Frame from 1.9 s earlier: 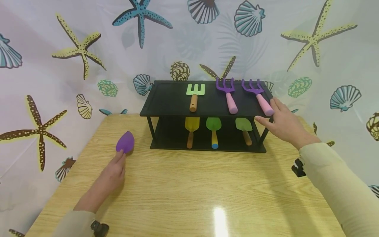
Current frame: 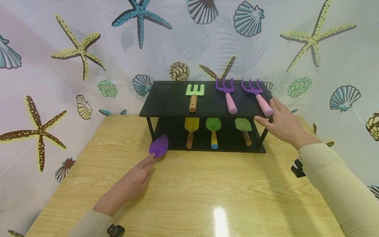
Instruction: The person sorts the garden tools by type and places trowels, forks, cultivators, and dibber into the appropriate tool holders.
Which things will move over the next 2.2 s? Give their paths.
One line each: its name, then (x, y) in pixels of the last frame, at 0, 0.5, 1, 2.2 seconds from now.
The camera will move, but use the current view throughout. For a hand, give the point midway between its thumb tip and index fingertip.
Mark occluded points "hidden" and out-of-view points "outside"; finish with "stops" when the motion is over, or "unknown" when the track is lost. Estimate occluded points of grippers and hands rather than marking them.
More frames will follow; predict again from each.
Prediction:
purple trowel: (159, 147) (167, 138) (168, 130) hidden
left hand: (156, 162) (166, 153) (167, 144) unknown

